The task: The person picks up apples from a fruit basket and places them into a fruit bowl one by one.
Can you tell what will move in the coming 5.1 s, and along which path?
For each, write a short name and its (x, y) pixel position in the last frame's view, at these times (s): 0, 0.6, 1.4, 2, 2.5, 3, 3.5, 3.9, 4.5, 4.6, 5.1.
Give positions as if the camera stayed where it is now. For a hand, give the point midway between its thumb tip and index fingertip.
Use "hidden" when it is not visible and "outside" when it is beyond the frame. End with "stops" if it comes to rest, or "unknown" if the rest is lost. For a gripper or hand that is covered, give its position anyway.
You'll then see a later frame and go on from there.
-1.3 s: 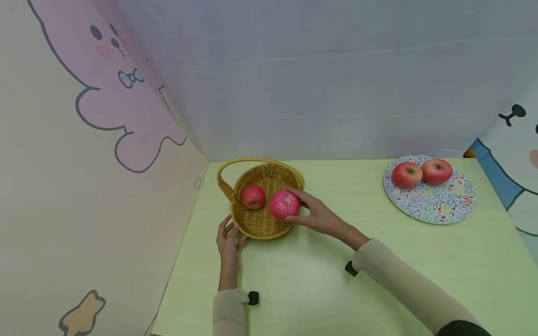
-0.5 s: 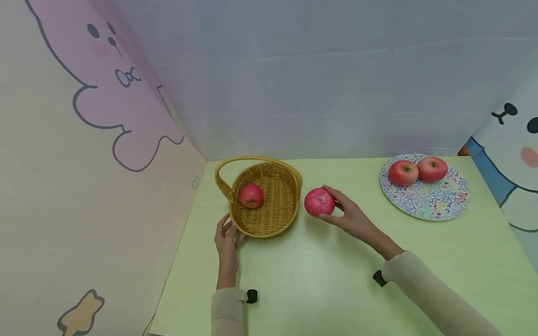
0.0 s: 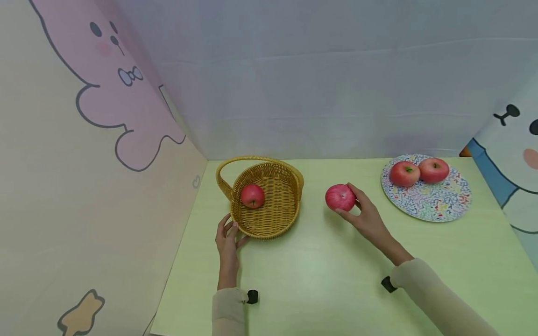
large pinkish-red apple: (340, 198) (367, 200) (409, 201) (426, 194) (439, 192) stops
right hand: (341, 197) (368, 198) (411, 197) (429, 190) (444, 188) (447, 189) (448, 190) (450, 192) (424, 194) (419, 194) (396, 195)

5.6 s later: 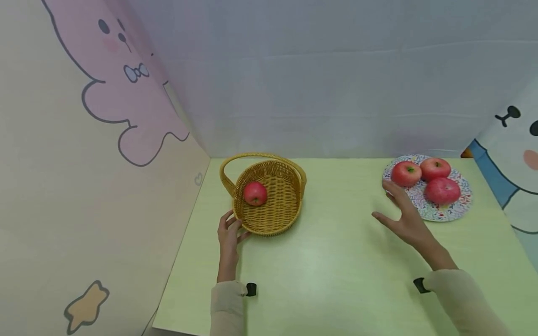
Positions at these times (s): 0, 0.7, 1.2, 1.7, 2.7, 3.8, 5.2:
right hand: (377, 200) (347, 198) (330, 198) (310, 203) (277, 200) (257, 193) (251, 194)

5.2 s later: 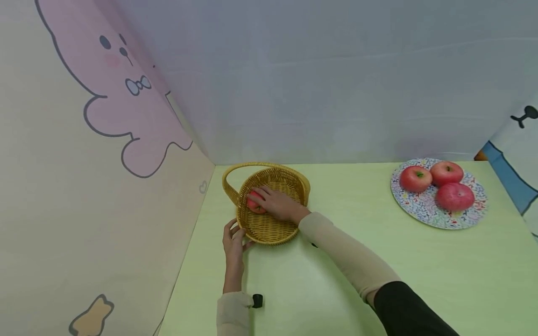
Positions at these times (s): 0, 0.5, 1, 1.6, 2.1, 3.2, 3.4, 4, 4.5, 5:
red apple with green stem: (258, 202) (261, 199) (262, 200) (267, 197) (274, 194) (306, 196) (316, 196) (358, 191) (392, 192) (418, 198)
right hand: (254, 202) (257, 199) (259, 200) (264, 197) (271, 195) (303, 197) (315, 197) (357, 191) (391, 190) (419, 193)

